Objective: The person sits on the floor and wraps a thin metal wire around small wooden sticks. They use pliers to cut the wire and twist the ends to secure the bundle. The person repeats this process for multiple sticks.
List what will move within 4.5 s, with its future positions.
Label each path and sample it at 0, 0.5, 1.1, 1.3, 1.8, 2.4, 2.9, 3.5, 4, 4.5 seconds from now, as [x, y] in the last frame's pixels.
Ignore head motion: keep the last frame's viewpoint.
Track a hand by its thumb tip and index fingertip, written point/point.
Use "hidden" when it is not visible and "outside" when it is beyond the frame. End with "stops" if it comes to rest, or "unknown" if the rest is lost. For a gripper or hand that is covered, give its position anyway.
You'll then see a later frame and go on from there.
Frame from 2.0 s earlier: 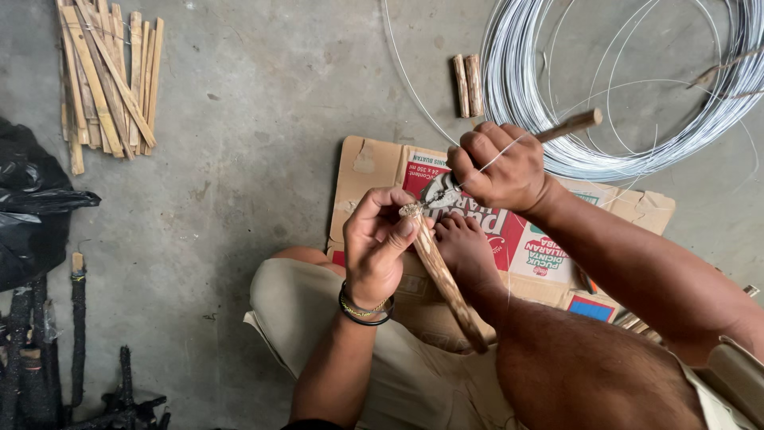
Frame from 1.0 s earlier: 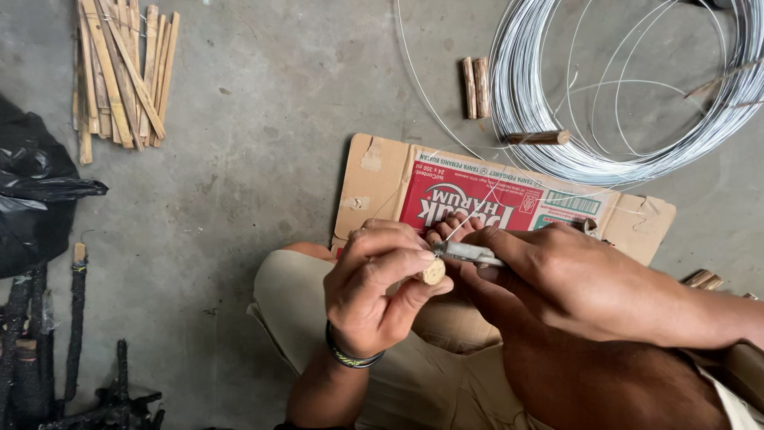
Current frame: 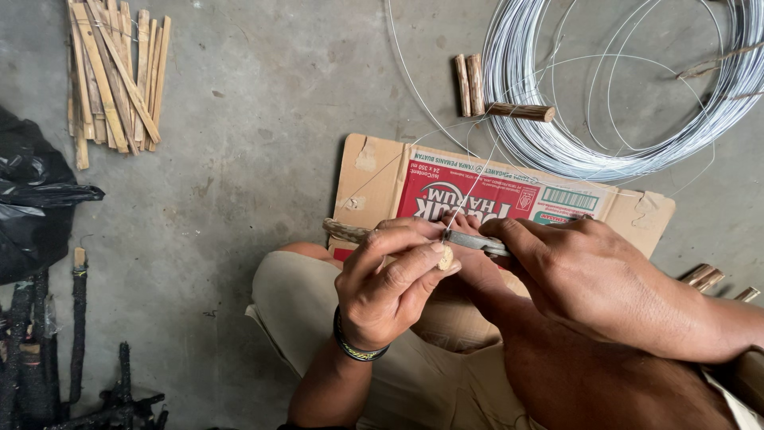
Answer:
long wooden stick: [400, 244] [430, 253] [433, 283] [431, 291] [427, 271] [407, 242] [420, 256] [424, 252] [416, 237] [407, 261]
short wooden stick with wire hook: [519, 111] [526, 113] [556, 137] [575, 158] [584, 176] [590, 174] [587, 198] hidden hidden [572, 223]
grey metal pliers: [480, 242] [475, 240] [441, 199] [442, 189] [435, 175] [472, 198] stops
left hand: [458, 261]/[441, 244] [447, 265]/[420, 235] [403, 223]/[400, 206] [394, 214]/[398, 200] [381, 192]/[398, 174] [401, 188]/[409, 175] [402, 191]/[409, 168] [459, 209]/[455, 189] [439, 183]/[431, 160] [394, 180]/[420, 171]
right hand: [509, 276]/[464, 222] [482, 263]/[494, 234] [456, 189]/[458, 169] [457, 157]/[455, 142] [463, 179]/[450, 155] [449, 215]/[459, 193] [453, 174]/[445, 167] [483, 167]/[483, 158] [498, 212]/[500, 209] [505, 131]/[505, 132]

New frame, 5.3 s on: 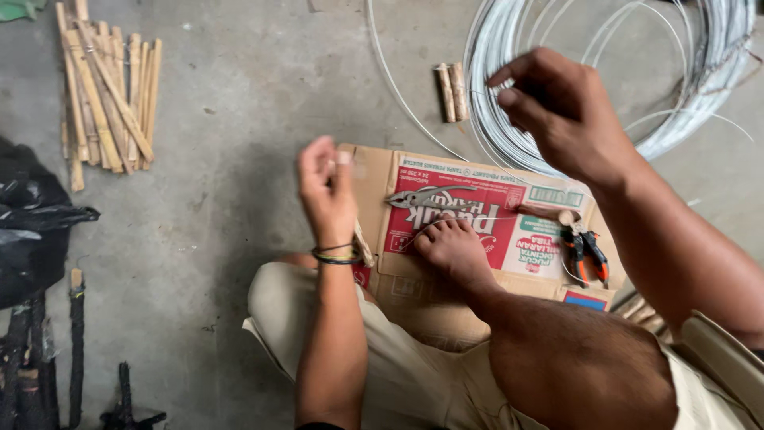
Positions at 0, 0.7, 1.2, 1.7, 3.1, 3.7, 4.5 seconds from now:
long wooden stick: [361, 242] [344, 205] [344, 205] [344, 205] [344, 205] [319, 218] [394, 295]
short wooden stick with wire hook: [546, 214] [487, 158] [484, 146] [492, 147] [501, 157] [439, 285] outside
left hand: [350, 155]/[331, 139] [381, 145]/[400, 147] [341, 146]/[358, 138] [507, 147]/[505, 137] [495, 135]/[504, 124] [411, 247]/[419, 192] outside
right hand: [497, 98]/[492, 93] [494, 172]/[500, 122] [467, 164]/[482, 124] [488, 184]/[510, 128] [583, 121]/[581, 106] [483, 288]/[450, 201] outside/[325, 420]

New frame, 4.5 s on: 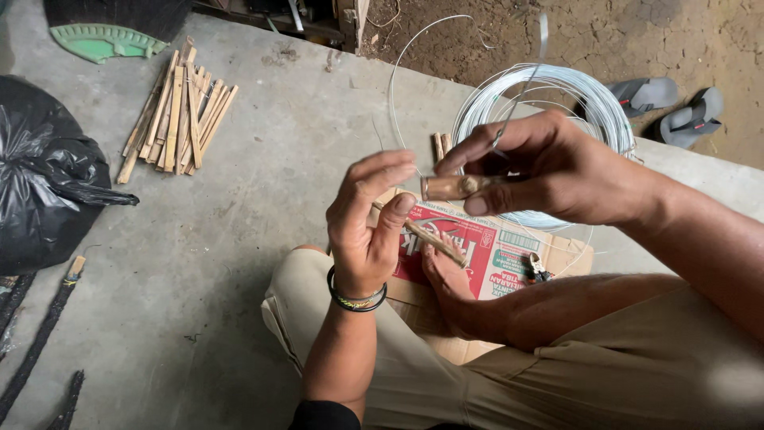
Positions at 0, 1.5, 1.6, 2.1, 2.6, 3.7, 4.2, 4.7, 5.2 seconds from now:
long wooden stick: [424, 236] [432, 225] [435, 222] [440, 214] [449, 201] [440, 220] [443, 215] [445, 205] [442, 216]
left hand: [407, 192]/[402, 171] [415, 181]/[418, 175] [416, 183]/[419, 176] [419, 182]/[423, 174] [420, 180]/[423, 174] [425, 177]/[425, 168] stops
right hand: [474, 210]/[440, 174] [470, 215]/[443, 197] [470, 216]/[444, 198] [474, 210]/[448, 194] [473, 205]/[448, 191] [476, 194]/[450, 181] stops

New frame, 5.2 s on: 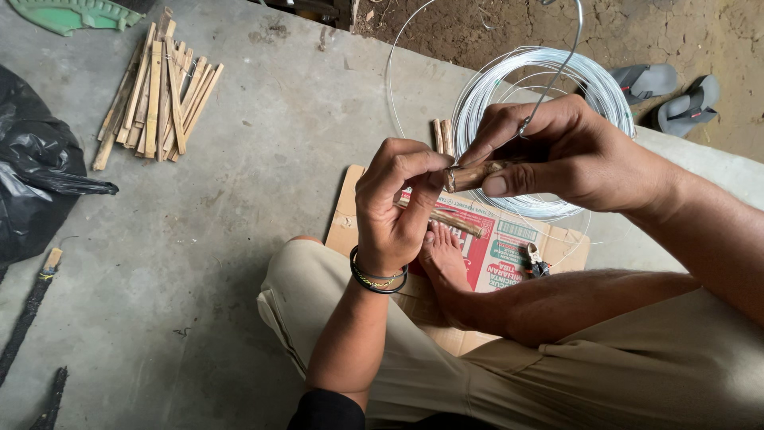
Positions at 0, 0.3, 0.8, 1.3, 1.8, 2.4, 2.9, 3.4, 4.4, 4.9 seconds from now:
long wooden stick: [443, 219] [446, 211] [447, 211] [443, 227] [448, 220] [455, 208] [457, 210] [450, 221] [449, 209] [447, 215]
short wooden stick with wire hook: [477, 176] [481, 172] [480, 170] [481, 164] [482, 163] [478, 156] [477, 148] [477, 149] [478, 161] [474, 167]
right hand: [492, 189]/[469, 174] [492, 183]/[471, 172] [491, 180]/[471, 169] [495, 170]/[477, 157] [495, 170]/[478, 155] [493, 166]/[477, 150] [492, 155]/[474, 138] [490, 156]/[473, 138] [493, 167]/[472, 152] [488, 163]/[472, 158]

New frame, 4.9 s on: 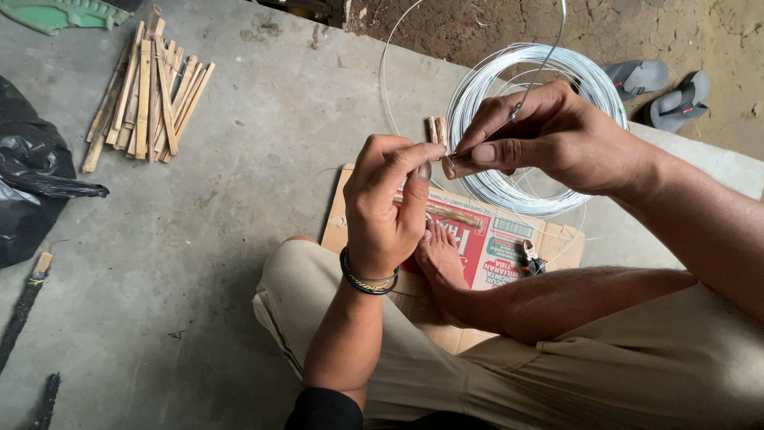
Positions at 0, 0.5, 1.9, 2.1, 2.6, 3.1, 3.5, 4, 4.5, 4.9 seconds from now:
long wooden stick: [442, 211] [443, 219] [442, 217] [457, 211] [445, 220] [444, 232] [448, 211] [448, 199] [440, 217] [445, 202]
short wooden stick with wire hook: [468, 162] [473, 145] [468, 158] [468, 159] [465, 159] [467, 150] stops
left hand: [421, 161]/[435, 146] [416, 174]/[432, 162] [447, 171]/[443, 156] [456, 184]/[442, 155] [454, 176]/[441, 153] [453, 169]/[435, 146] [449, 167]/[434, 145] [435, 163]/[423, 144] stops
right hand: [482, 158]/[466, 154] [491, 131]/[477, 131] [483, 151]/[466, 144] [484, 148]/[469, 144] [480, 152]/[465, 145] [485, 143]/[469, 141] [483, 142]/[467, 140] [475, 171]/[460, 147] stops

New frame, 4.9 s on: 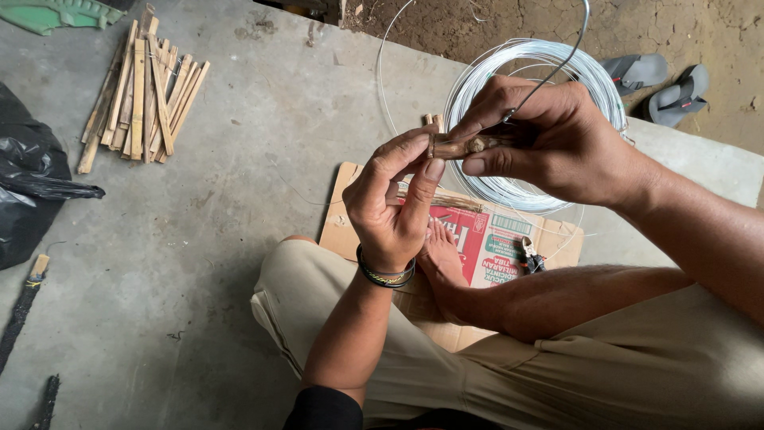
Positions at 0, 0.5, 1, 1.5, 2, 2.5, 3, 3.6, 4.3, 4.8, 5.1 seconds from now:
long wooden stick: [444, 202] [441, 213] [441, 223] [449, 210] [451, 213] [448, 221] [438, 212] [427, 203] [441, 219] [451, 234] [449, 234]
short wooden stick with wire hook: [468, 146] [468, 151] [463, 155] [460, 153] [461, 153] [461, 154] [452, 148] [411, 136] [421, 137] [461, 153] [464, 156]
left hand: [435, 161]/[422, 138] [435, 165]/[425, 150] [443, 168]/[433, 153] [451, 169]/[433, 151] [458, 170]/[435, 153] [456, 170]/[437, 159] [413, 165]/[393, 156] [377, 158]/[350, 150] [387, 156]/[363, 148] [431, 162]/[413, 155] [427, 160]/[411, 149]
right hand: [474, 170]/[459, 145] [472, 175]/[452, 150] [480, 154]/[468, 152] [493, 155]/[483, 152] [493, 151]/[484, 149] [492, 155]/[487, 153] [522, 105]/[467, 107] [473, 151]/[451, 119] [470, 162]/[458, 122] [472, 135]/[444, 139] [487, 106]/[448, 131]

